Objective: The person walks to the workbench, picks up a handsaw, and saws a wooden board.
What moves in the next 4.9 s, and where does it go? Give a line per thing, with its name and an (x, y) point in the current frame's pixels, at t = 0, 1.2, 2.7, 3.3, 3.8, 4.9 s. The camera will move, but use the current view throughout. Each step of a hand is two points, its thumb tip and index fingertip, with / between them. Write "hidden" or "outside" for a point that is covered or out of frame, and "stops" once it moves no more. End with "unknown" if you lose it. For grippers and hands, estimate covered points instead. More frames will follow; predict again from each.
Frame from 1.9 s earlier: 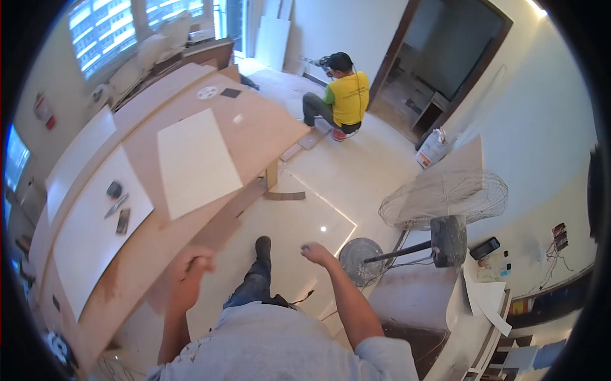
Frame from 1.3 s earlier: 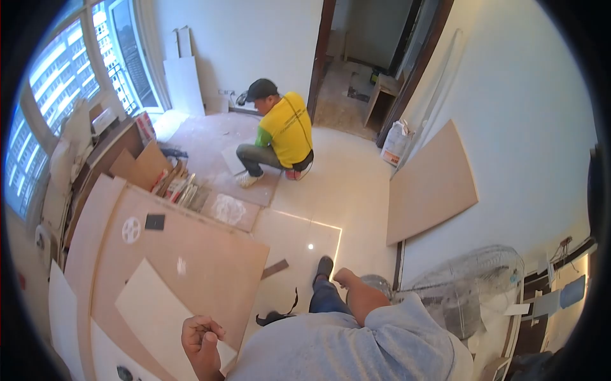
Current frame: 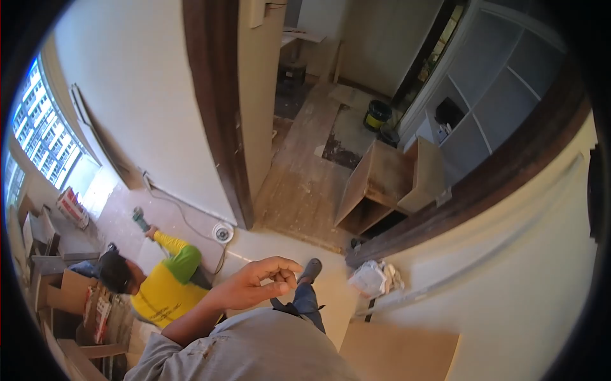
handsaw with orange handle: hidden (311, 7) (294, 22) (300, 17) (298, 19) (296, 20)
left hand: (287, 286)/(299, 268) (311, 46)/(311, 48) (290, 32)/(284, 32) stops
right hand: (325, 360)/(327, 360) (355, 148)/(356, 152) (298, 33)/(297, 32) (306, 20)/(303, 21) (303, 21)/(301, 21) (300, 21)/(298, 22)

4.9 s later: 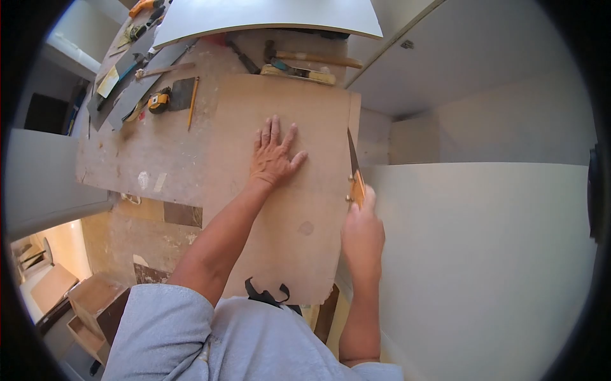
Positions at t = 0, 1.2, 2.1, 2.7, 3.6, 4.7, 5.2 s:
handsaw with orange handle: (356, 175) (355, 141) (355, 157) (353, 143) (355, 193) (357, 198) (356, 185)
right hand: (356, 201)/(367, 187) (365, 150)/(362, 147) (357, 178)/(358, 171) (358, 156)/(357, 153) (360, 216)/(354, 215) (358, 226)/(355, 224) (358, 214)/(354, 215)

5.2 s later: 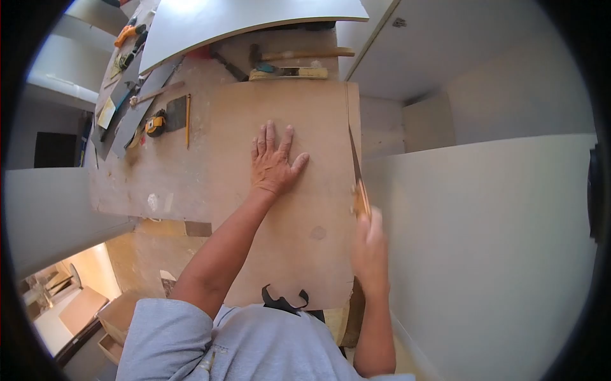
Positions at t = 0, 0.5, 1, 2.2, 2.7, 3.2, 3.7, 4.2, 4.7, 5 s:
handsaw with orange handle: (360, 184) (359, 166) (357, 149) (361, 185) (360, 175) (357, 140) (353, 129) (353, 128) (353, 128) (360, 202)
right hand: (365, 215)/(363, 216) (364, 192)/(364, 193) (363, 167)/(362, 171) (367, 216)/(362, 215) (365, 203)/(365, 204) (365, 152)/(365, 159) (360, 134)/(357, 144) (356, 135)/(357, 145) (356, 135)/(358, 142) (363, 224)/(362, 223)

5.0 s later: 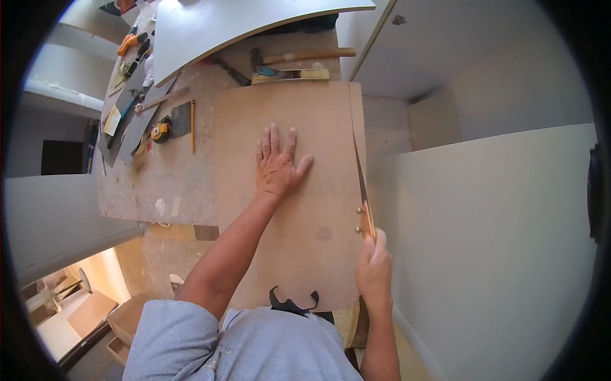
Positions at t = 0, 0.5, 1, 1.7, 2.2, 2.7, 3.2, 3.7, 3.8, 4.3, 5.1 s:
handsaw with orange handle: (365, 203) (366, 200) (365, 189) (362, 178) (362, 180) (362, 194) (362, 208) (363, 215) (361, 190) (364, 204) (358, 126)
right hand: (368, 225)/(367, 224) (371, 230)/(366, 233) (368, 221)/(366, 224) (364, 203)/(364, 205) (365, 204)/(364, 206) (366, 221)/(365, 220) (365, 230)/(365, 226) (365, 237)/(367, 231) (361, 217)/(365, 211) (365, 233)/(365, 232) (354, 135)/(357, 140)

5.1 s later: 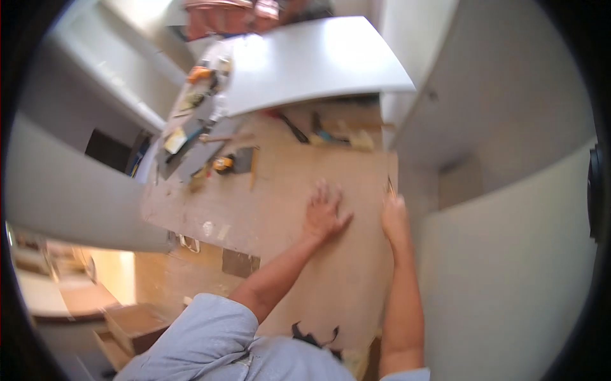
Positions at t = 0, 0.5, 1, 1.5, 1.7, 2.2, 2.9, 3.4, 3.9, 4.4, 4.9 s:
handsaw with orange handle: (390, 189) (395, 203) (395, 203) (399, 244) (403, 243) (394, 240) (387, 249) (391, 246) (390, 278) (387, 297) (385, 308)
brown wooden board: (327, 243) (327, 243) (328, 245) (327, 253) (329, 249) (329, 243) (330, 254) (331, 261) stops
left hand: (350, 211)/(338, 184) (311, 227)/(288, 202) (263, 256)/(266, 267) (267, 278)/(265, 285) (270, 278)/(268, 280) (272, 277)/(268, 275) (417, 199)/(398, 187) (413, 191)/(405, 182) (411, 196)/(399, 182) stops
right hand: (386, 194)/(388, 199) (405, 245)/(409, 247) (392, 258)/(388, 259) (379, 290)/(375, 285) (380, 288)/(380, 283) (378, 286)/(378, 280) (377, 296)/(370, 289) (390, 273)/(389, 259) (381, 313)/(389, 303) (380, 329)/(387, 319) (378, 331)/(386, 319)

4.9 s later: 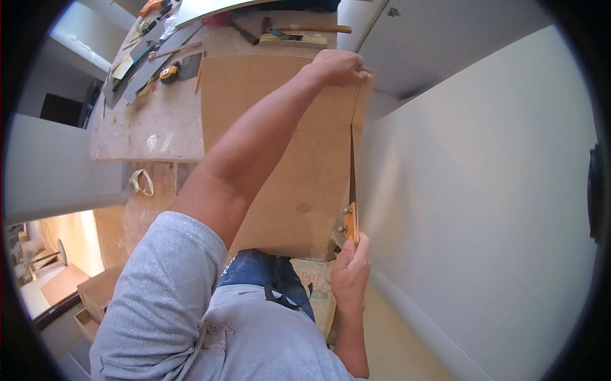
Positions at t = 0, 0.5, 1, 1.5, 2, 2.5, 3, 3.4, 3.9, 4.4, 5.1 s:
handsaw with orange handle: (352, 207) (353, 200) (353, 189) (353, 185) (354, 172) (352, 163) (352, 151) (351, 133) (351, 133) (350, 142) (351, 137)
right hand: (349, 229)/(356, 217) (351, 231)/(351, 225) (353, 222)/(352, 218) (352, 214)/(351, 211) (354, 201)/(354, 199) (354, 189)/(352, 194) (354, 170)/(353, 171) (350, 142)/(353, 147) (350, 144)/(353, 146) (350, 157)/(349, 162) (353, 156)/(352, 162)

